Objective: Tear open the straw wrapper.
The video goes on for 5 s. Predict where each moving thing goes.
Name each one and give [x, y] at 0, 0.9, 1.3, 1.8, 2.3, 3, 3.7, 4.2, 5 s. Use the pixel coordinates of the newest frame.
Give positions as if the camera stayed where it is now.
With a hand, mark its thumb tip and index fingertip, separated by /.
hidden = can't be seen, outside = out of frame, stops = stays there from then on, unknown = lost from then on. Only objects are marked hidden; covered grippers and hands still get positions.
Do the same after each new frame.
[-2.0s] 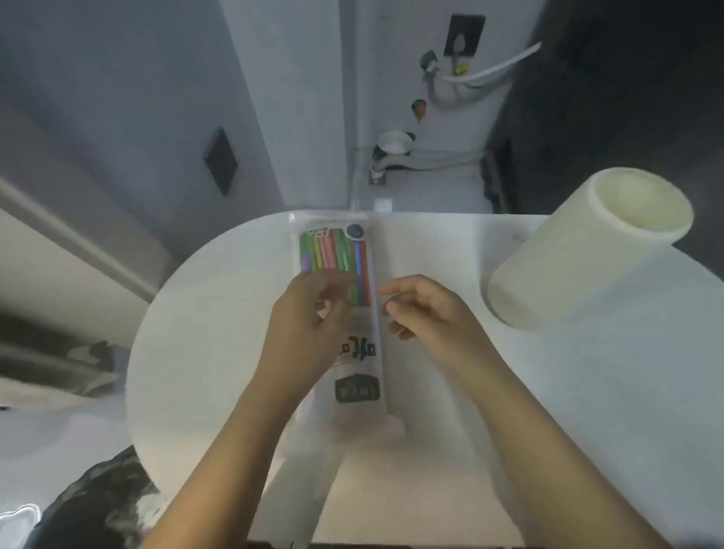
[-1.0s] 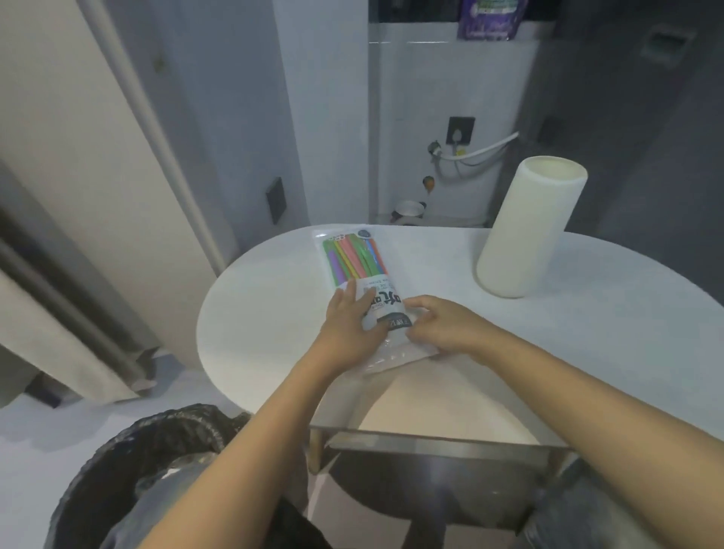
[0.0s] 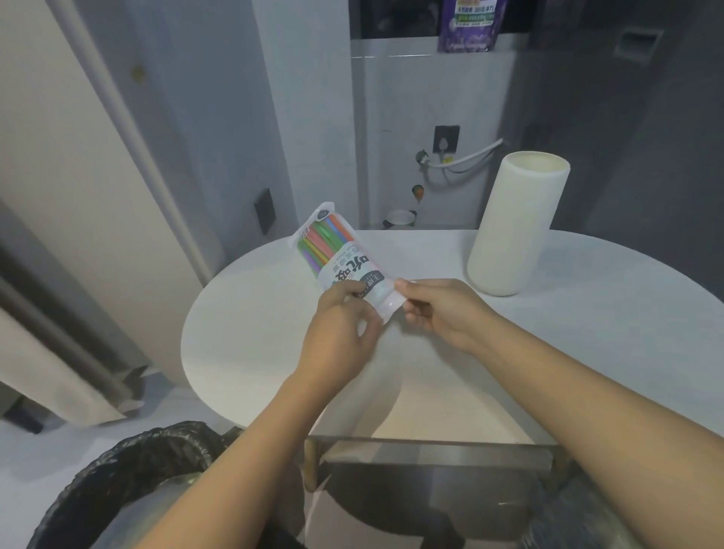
plastic straw packet: [346, 263] [353, 240] [355, 237] [362, 242] [361, 243] [350, 251] [342, 268] [281, 244] [271, 246]
left hand: [373, 318]/[372, 321] [379, 287]/[378, 278] [364, 281]/[369, 283] [338, 268]/[340, 275] [345, 266]/[348, 269] [366, 261]/[373, 257] [335, 257]/[368, 264] [335, 243]/[312, 230] [334, 242]/[306, 229]
right hand: [393, 283]/[389, 288] [382, 282]/[385, 289] [374, 279]/[380, 287] [374, 283]/[381, 290] [393, 276]/[399, 262] [384, 270]/[354, 288] [394, 253]/[376, 265] [403, 252]/[376, 266] [415, 247]/[404, 271]

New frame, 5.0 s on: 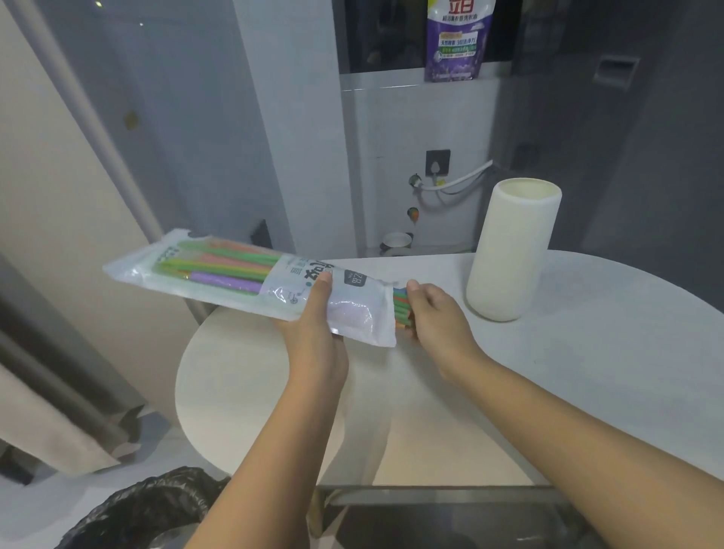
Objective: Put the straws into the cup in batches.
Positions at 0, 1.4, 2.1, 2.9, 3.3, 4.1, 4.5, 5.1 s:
plastic straw packet: [266, 285] [305, 277] [309, 282] [315, 289] [310, 291] [313, 296] [317, 292] [317, 286]
bunch of green, blue and pink straws: [402, 307] [442, 251] [472, 212] outside outside outside [664, 33] [639, 59]
left hand: [330, 277]/[301, 264] [358, 247]/[358, 244] [353, 248]/[348, 246] [362, 253]/[361, 251] [360, 257]/[354, 254] [362, 273]/[352, 280] [370, 272]/[358, 273] [372, 269]/[359, 266]
right hand: [413, 278]/[403, 303] [482, 216]/[456, 210] [503, 157]/[471, 186] outside outside outside outside outside

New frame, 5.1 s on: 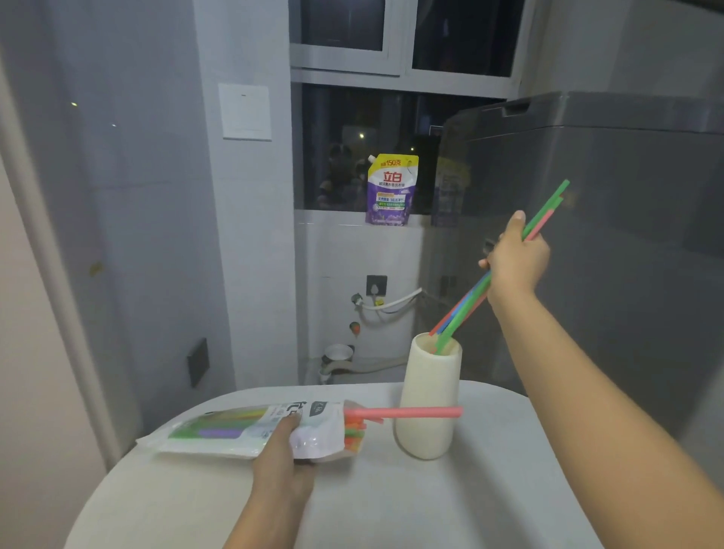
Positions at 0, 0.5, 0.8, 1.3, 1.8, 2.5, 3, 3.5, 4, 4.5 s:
plastic straw packet: [251, 430] [254, 429] [254, 426] [245, 427] [239, 427] [235, 411] [215, 426] [240, 427] [245, 436] [246, 435]
bunch of green, blue and pink straws: [494, 272] [454, 307] [441, 342] [433, 348] stops
bunch of pink and orange straws: hidden hidden hidden hidden [348, 412] [349, 412] [347, 398] [385, 405] [478, 272] [512, 253]
left hand: [307, 412]/[295, 405] [308, 409]/[296, 403] [310, 409]/[297, 401] [303, 406]/[291, 399] [299, 407]/[288, 398] [294, 398]/[280, 386] [278, 401]/[261, 397] [299, 406]/[286, 398] [302, 414]/[289, 407] [302, 413]/[288, 406]
right hand: [522, 212]/[502, 237] [448, 262]/[439, 284] [429, 295]/[429, 315] [426, 304]/[424, 300] [399, 392]/[398, 402] [374, 413]/[372, 414] [391, 389]/[391, 394] [391, 378]/[372, 379] [475, 216]/[476, 251] [515, 198]/[511, 228]

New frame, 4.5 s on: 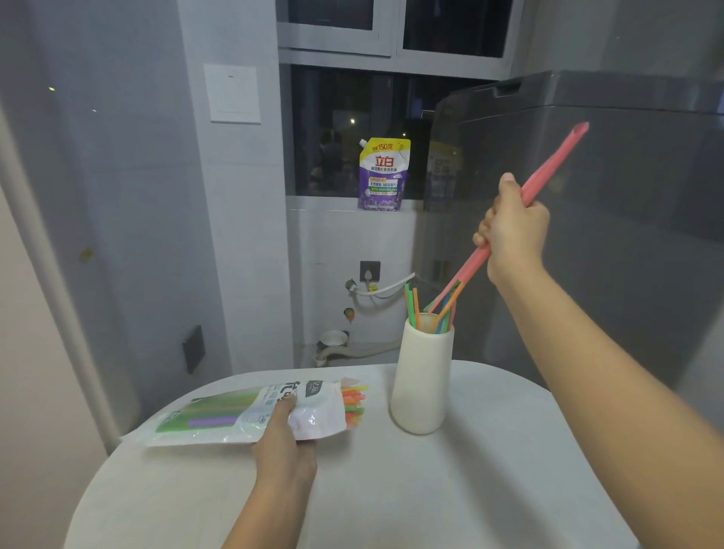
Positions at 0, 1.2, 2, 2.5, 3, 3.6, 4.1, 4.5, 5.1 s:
plastic straw packet: [244, 414] [247, 411] [247, 410] [248, 408] [251, 406] [247, 404] [235, 404] [217, 409] [225, 408]
bunch of pink and orange straws: [502, 231] [442, 287] [437, 321] [425, 323] hidden hidden hidden hidden hidden
bunch of orange, red and yellow straws: hidden hidden hidden hidden hidden [355, 389] [349, 392] [340, 384] [359, 381]
left hand: [299, 392]/[286, 386] [303, 389]/[286, 383] [304, 389]/[287, 381] [304, 389]/[290, 382] [305, 388]/[295, 378] [301, 385]/[293, 375] [292, 384]/[278, 377] [280, 384]/[267, 379] [284, 385]/[268, 380]
right hand: [506, 176]/[501, 206] [432, 245]/[427, 260] [428, 256]/[431, 259] [439, 268]/[425, 269] [378, 364]/[371, 354] [352, 391]/[357, 376] [370, 388]/[365, 384] [379, 367]/[380, 363] [392, 349]/[366, 356]

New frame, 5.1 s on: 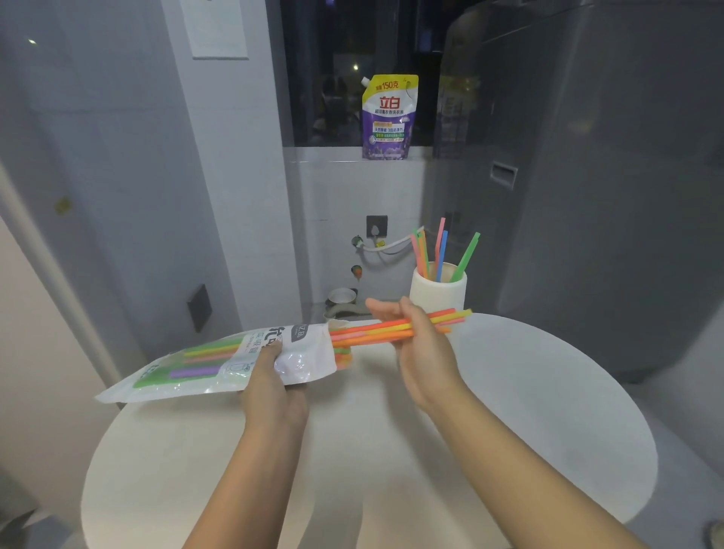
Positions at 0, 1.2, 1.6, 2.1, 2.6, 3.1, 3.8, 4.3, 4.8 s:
plastic straw packet: [226, 363] [228, 373] [228, 373] [237, 368] [234, 366] [234, 364] [241, 356] [222, 359] [225, 358]
bunch of orange, red and yellow straws: [364, 333] [530, 156] [524, 168] [472, 228] [446, 269] stops
left hand: [286, 339]/[270, 334] [287, 347]/[278, 339] [288, 345]/[277, 336] [296, 342]/[288, 331] [294, 340]/[288, 333] [292, 339]/[287, 328] [300, 337]/[300, 329] [284, 336]/[274, 326] [287, 336]/[274, 326]
right hand: [399, 299]/[370, 306] [575, 52]/[560, 99] [569, 66]/[542, 108] [478, 153]/[470, 178] [446, 206]/[439, 203] [429, 238]/[416, 229] [364, 343]/[357, 333] [404, 336]/[393, 334] [413, 316]/[403, 308]

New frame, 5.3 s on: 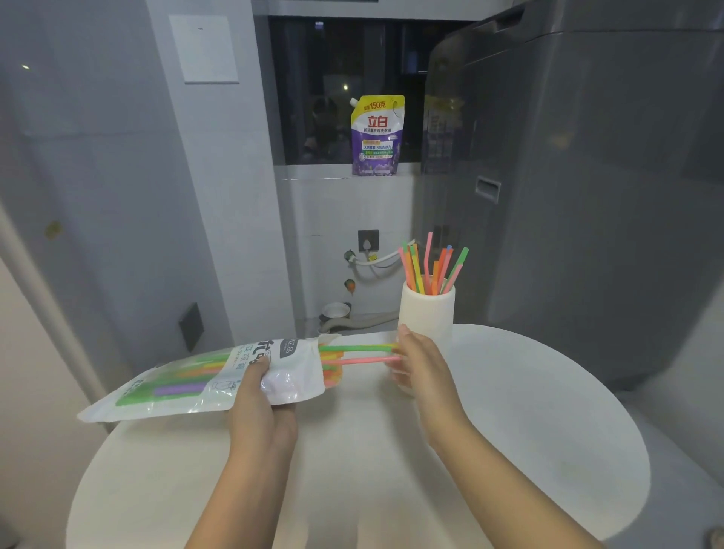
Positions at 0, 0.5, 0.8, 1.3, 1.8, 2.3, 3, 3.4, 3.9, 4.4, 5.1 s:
plastic straw packet: [213, 380] [233, 380] [226, 382] [227, 384] [228, 379] [230, 379] [230, 379] [233, 377] [237, 362] [230, 367] [208, 355]
bunch of yellow, green and pink straws: [339, 355] [352, 354] [413, 302] [505, 183] [458, 230] [440, 263] hidden hidden hidden hidden hidden
left hand: [274, 353]/[260, 345] [290, 357]/[280, 347] [281, 355]/[270, 348] [286, 358]/[280, 347] [287, 353]/[283, 345] [284, 353]/[279, 345] [287, 352]/[282, 344] [289, 354]/[286, 344] [295, 343]/[291, 330] [289, 351]/[279, 340] [277, 343]/[255, 330]
right hand: [400, 324]/[390, 333] [371, 327]/[357, 314] [459, 244]/[447, 265] [539, 90]/[528, 136] [474, 155]/[461, 192] [439, 205]/[447, 175] [422, 243]/[413, 240] [388, 316]/[375, 307] [344, 366]/[333, 362] [358, 375]/[353, 372] [396, 328]/[371, 334]

